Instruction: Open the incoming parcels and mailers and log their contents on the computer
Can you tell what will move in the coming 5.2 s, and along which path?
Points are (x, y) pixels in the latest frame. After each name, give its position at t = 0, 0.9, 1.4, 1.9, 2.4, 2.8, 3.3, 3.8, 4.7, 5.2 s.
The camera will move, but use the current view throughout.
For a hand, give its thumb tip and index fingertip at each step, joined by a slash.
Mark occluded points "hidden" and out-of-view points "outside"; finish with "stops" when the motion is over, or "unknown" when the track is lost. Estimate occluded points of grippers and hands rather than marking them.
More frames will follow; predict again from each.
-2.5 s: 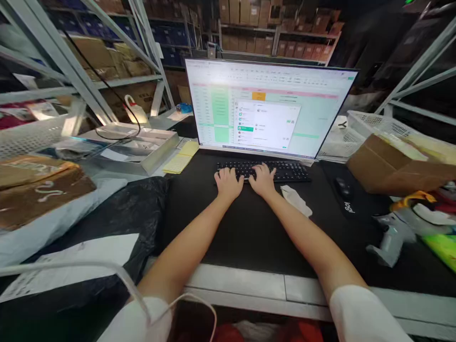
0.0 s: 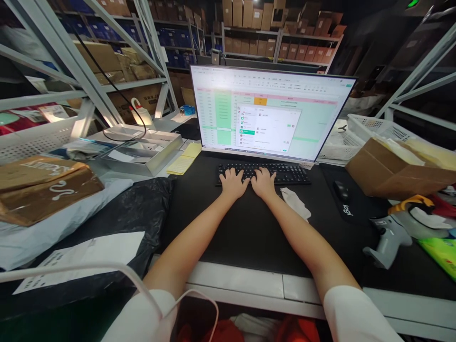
right hand: (255, 177)/(254, 171) (257, 174)/(259, 170) (263, 171)/(267, 169) (335, 184)/(344, 180) stops

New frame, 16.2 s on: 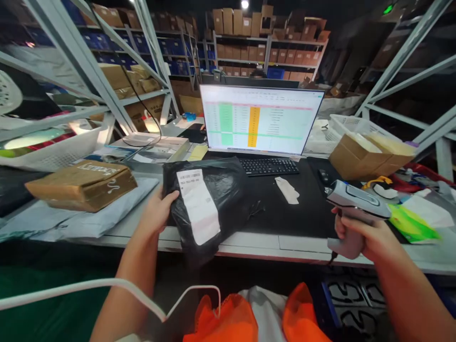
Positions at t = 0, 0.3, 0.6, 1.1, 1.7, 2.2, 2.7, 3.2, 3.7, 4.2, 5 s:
gray handheld barcode scanner: (355, 217) (358, 218) (354, 223) (336, 217) (296, 199) (298, 200) (298, 200) (297, 201) (296, 202) (294, 205) (294, 211)
left hand: (180, 191)/(177, 186) (198, 218)/(207, 210) (303, 252)/(300, 261) (301, 252)/(290, 265) (274, 187)/(275, 193) (281, 197)/(284, 187) (287, 205)/(288, 184) (288, 205)/(289, 185) (286, 202)/(285, 182) (249, 179)/(262, 168) (208, 187)/(204, 184)
right hand: (338, 216)/(334, 215) (351, 217)/(347, 214) (351, 215)/(342, 213) (333, 215)/(327, 214) (293, 196)/(289, 201) (298, 202)/(294, 206) (300, 203)/(294, 206) (299, 204)/(294, 208) (298, 204)/(293, 207) (290, 207)/(286, 209) (293, 210)/(287, 211)

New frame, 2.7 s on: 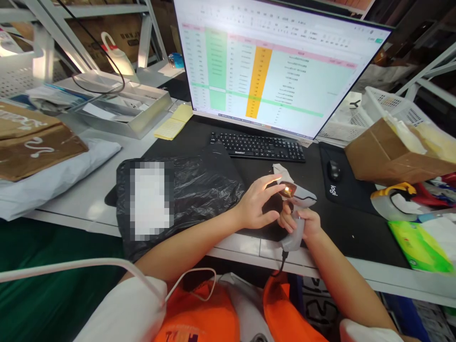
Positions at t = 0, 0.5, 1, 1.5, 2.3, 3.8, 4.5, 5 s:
black plastic mailer with white label: (175, 195) (175, 195) (175, 195) (175, 195) (175, 195) (185, 193) (183, 193) (187, 195)
gray handheld barcode scanner: (296, 211) (295, 212) (293, 212) (289, 213) (288, 222) (294, 211) stops
left hand: (280, 217)/(288, 186) (281, 216)/(289, 187) (279, 211)/(284, 181) (234, 167)/(256, 152) (161, 175)/(161, 168) (126, 182)/(124, 193) (131, 179)/(126, 191) (130, 179)/(124, 192)
right hand: (298, 212)/(289, 213) (297, 214)/(288, 215) (295, 213)/(287, 214) (283, 212)/(278, 212) (286, 217)/(278, 215) (302, 197)/(304, 205) (288, 163)/(283, 158) (280, 156)/(279, 154)

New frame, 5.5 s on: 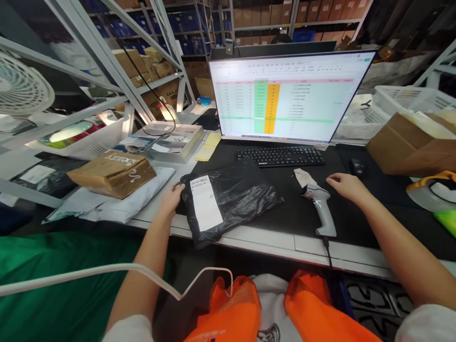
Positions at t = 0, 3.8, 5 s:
black plastic mailer with white label: (227, 198) (215, 190) hidden

